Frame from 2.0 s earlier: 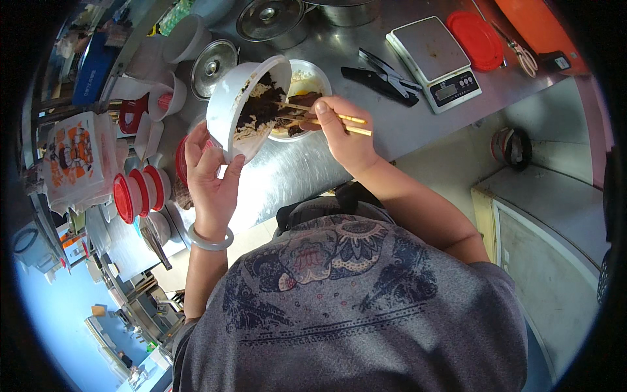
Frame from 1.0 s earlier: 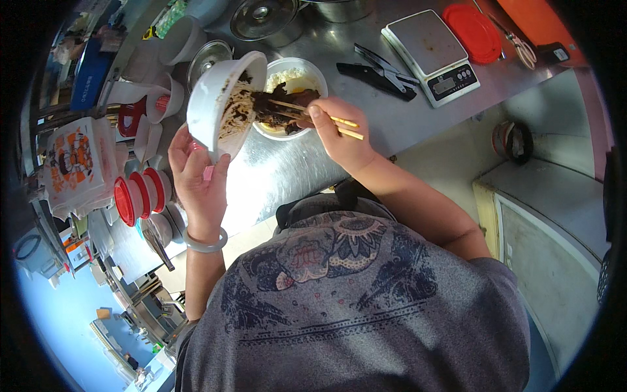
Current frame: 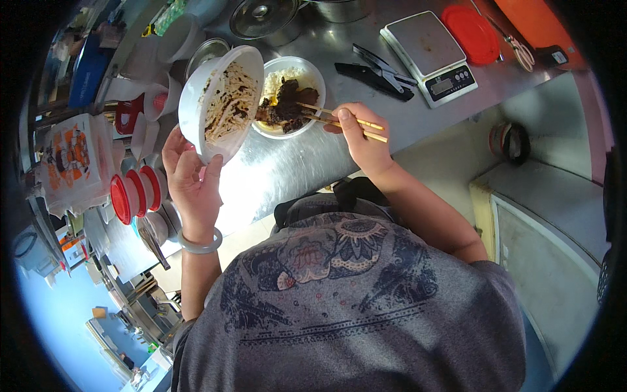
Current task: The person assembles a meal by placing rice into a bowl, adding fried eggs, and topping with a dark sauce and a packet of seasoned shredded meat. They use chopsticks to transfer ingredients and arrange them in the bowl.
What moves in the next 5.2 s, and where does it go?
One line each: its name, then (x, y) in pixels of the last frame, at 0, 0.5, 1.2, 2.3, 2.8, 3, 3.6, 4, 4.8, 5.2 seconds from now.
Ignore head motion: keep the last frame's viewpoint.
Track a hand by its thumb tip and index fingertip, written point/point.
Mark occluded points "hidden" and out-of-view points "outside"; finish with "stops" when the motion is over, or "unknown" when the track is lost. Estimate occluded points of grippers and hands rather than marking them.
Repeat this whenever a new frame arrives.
white plastic bowl with dark sauce residue: (221, 105) (215, 116) (209, 157) (221, 158) stops
wooden chopstick: (343, 126) (318, 130) (304, 89) (329, 120) (230, 150) (225, 149) (220, 152) (223, 156) (214, 163) (221, 149)
wooden chopstick: (339, 115) (313, 126) (272, 88) (309, 107) (312, 128) (316, 125) (322, 94) (339, 115) (299, 130) (306, 133)
left hand: (220, 155)/(209, 161) (209, 172)/(201, 180) (198, 201)/(197, 191) (314, 124)/(310, 112) (248, 134)/(248, 137) (242, 132)/(244, 137) (231, 135)/(235, 143) (236, 138)/(240, 145) (221, 151)/(222, 156) (237, 128)/(242, 135)
right hand: (340, 109)/(331, 113) (310, 133)/(308, 124) (281, 79)/(288, 82) (317, 121)/(322, 107) (330, 137)/(321, 132) (335, 140)/(324, 133) (336, 110)/(326, 103) (360, 128)/(350, 122) (314, 136)/(304, 131) (333, 143)/(319, 136)

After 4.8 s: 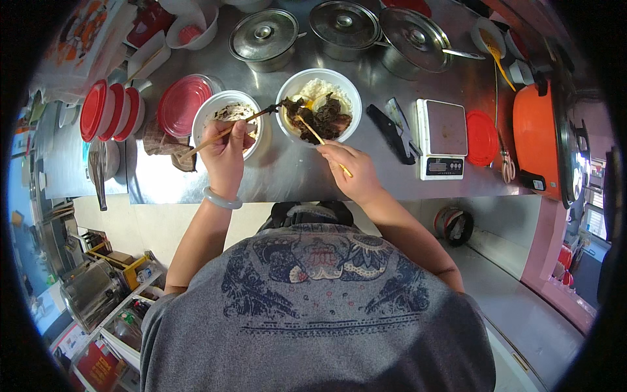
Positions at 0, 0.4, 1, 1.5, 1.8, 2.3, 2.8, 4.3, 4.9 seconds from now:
wooden chopstick: (228, 130) (243, 121) (235, 129) (218, 155) (203, 151) hidden hidden hidden hidden
wooden chopstick: (324, 146) (336, 155) (349, 151) (238, 158) (217, 167) hidden hidden hidden hidden
white refrigerator door: hidden hidden hidden hidden (481, 377) (508, 385) outside (416, 380) (416, 380)
left hand: (241, 123)/(237, 128) (269, 111)/(267, 120) (245, 116)/(247, 122) (216, 155)/(220, 144) (193, 145)/(202, 130) (444, 243)/(450, 237) (484, 301)/(485, 298) (468, 353)/(469, 354) (479, 347)/(482, 348)
right hand: (328, 156)/(323, 148) (347, 173)/(341, 162) (349, 170)/(345, 158) (241, 161)/(231, 151) (358, 198)/(360, 176) (503, 333)/(507, 330) (476, 337)/(476, 340) (463, 355)/(470, 359) (459, 353)/(466, 356)

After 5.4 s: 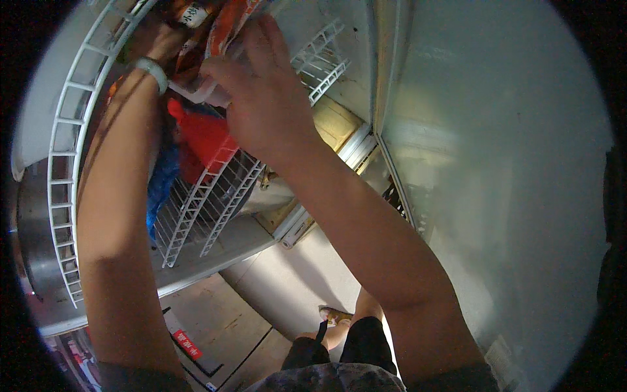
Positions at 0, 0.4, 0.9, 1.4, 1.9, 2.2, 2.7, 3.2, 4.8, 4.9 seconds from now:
blue and white shredded meat packet: hidden hidden hidden hidden hidden (221, 17) (244, 316) (170, 352) outside outside
pink-handled scissors: (155, 357) (155, 357) (155, 357) (155, 357) (155, 357) (155, 357) (155, 357) (155, 357) (195, 297) (202, 293)
orange and white food packet: (231, 24) (231, 22) (228, 28) (243, 12) (236, 9) (227, 3) (112, 68) (112, 68) hidden hidden
left hand: (187, 34)/(191, 7) (196, 59)/(205, 21) (197, 59)/(212, 35) (187, 35)/(194, 14) (184, 33)/(188, 11) (194, 65)/(189, 35) (206, 322)/(212, 314) (163, 340)/(166, 333) outside outside
right hand: (237, 91)/(210, 69) (226, 90)/(207, 66) (226, 87)/(209, 65) (236, 90)/(215, 72) (244, 92)/(227, 66) (261, 90)/(238, 63) (266, 311)/(256, 287) (159, 364)/(163, 357) (161, 338)/(159, 331) (161, 338)/(160, 331)

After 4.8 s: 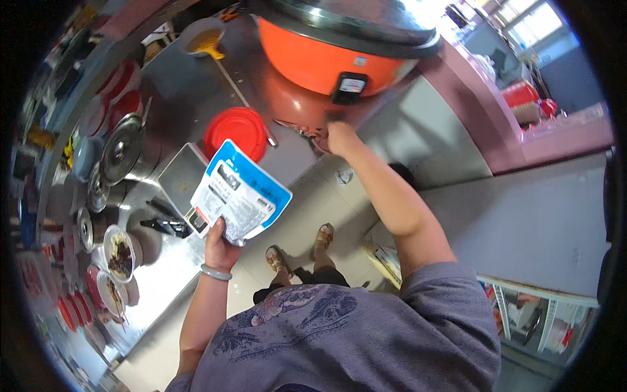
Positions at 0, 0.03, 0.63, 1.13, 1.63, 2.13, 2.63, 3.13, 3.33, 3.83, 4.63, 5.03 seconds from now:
blue and white shredded meat packet: (238, 194) (249, 187) (302, 157) (290, 255) (287, 241) (288, 235) (391, 178) (397, 162) (391, 164) (386, 166) (366, 185) (210, 272)
pink-handled scissors: (308, 133) (313, 143) (289, 209) (289, 209) (289, 209) (304, 220) (391, 247) (390, 213) (384, 211) (389, 199) (400, 183) (293, 134)
left hand: (218, 221)/(227, 203) (227, 213)/(236, 196) (273, 171)/(278, 161) (279, 264)/(276, 254) (278, 245)/(280, 245) (276, 238)/(282, 238) (377, 180)/(379, 177) (385, 158)/(387, 157) (381, 158)/(383, 157) (378, 164)/(380, 162) (351, 188)/(357, 184) (211, 291)/(211, 271)
right hand: (322, 138)/(327, 134) (328, 144)/(333, 143) (377, 199)/(372, 194) (342, 252)/(326, 256) (299, 221)/(298, 219) (303, 224)/(304, 227) (384, 248)/(388, 245) (381, 214)/(383, 218) (377, 208)/(380, 214) (386, 193)/(382, 199) (387, 187)/(386, 189) (297, 143)/(297, 137)

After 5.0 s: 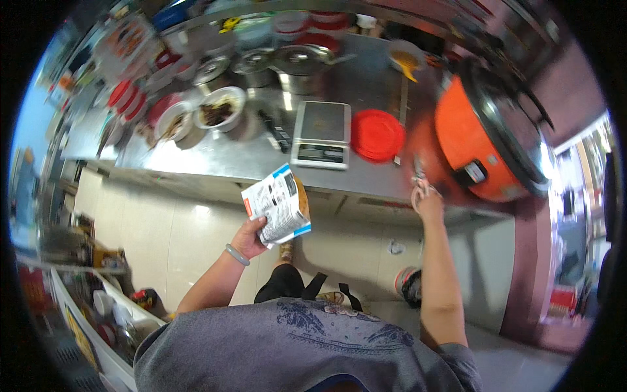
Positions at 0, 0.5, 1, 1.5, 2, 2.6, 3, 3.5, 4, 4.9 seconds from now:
blue and white shredded meat packet: (277, 206) (205, 126) (222, 109) (214, 104) (214, 101) (212, 101) (210, 99) (209, 99) (210, 103) (216, 109)
pink-handled scissors: (420, 183) (418, 157) stops
left hand: (263, 219)/(275, 207) (198, 145)/(199, 134) (193, 118)/(196, 106) (198, 107)/(200, 114) (204, 107)/(200, 110) (206, 109)/(202, 110) (206, 101)/(202, 107) (199, 107)/(195, 111) (197, 104)/(197, 109) (203, 109)/(201, 112)
right hand: (420, 191)/(422, 187) (204, 147)/(233, 133) (230, 114)/(234, 101) (216, 104)/(228, 96) (220, 106)/(223, 108) (218, 104)/(219, 111) (220, 99)/(219, 111) (218, 98)/(216, 107) (216, 100)/(216, 110) (221, 106)/(221, 112)

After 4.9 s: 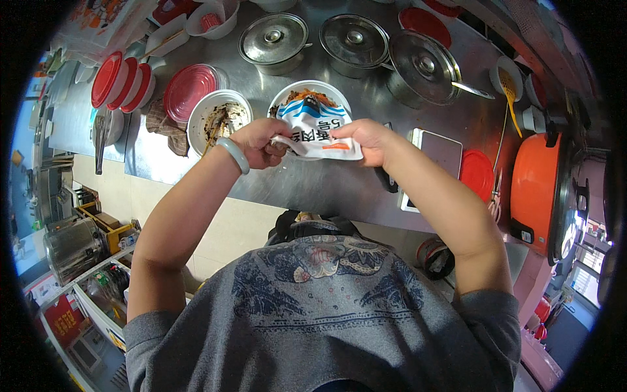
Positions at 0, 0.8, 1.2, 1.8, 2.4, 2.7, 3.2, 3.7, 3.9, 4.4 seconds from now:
blue and white shredded meat packet: (315, 130) (306, 143) (308, 141) (283, 156) (264, 177) (270, 185) (317, 195) (441, 277) (455, 282) (489, 309)
left hand: (292, 128)/(288, 132) (287, 122)/(282, 131) (290, 127)/(279, 132) (277, 128)/(271, 117) (257, 137)/(248, 130) (249, 149)/(243, 139) (279, 163)/(276, 152) (405, 255)/(409, 246) (450, 267)/(453, 260) (473, 264)/(482, 267)
right hand: (327, 129)/(320, 132) (320, 127)/(312, 134) (319, 140)/(314, 144) (305, 143)/(290, 149) (283, 161)/(277, 161) (285, 165)/(280, 165) (331, 172)/(323, 167) (447, 282)/(448, 280) (459, 284)/(458, 285) (475, 281)/(470, 277)

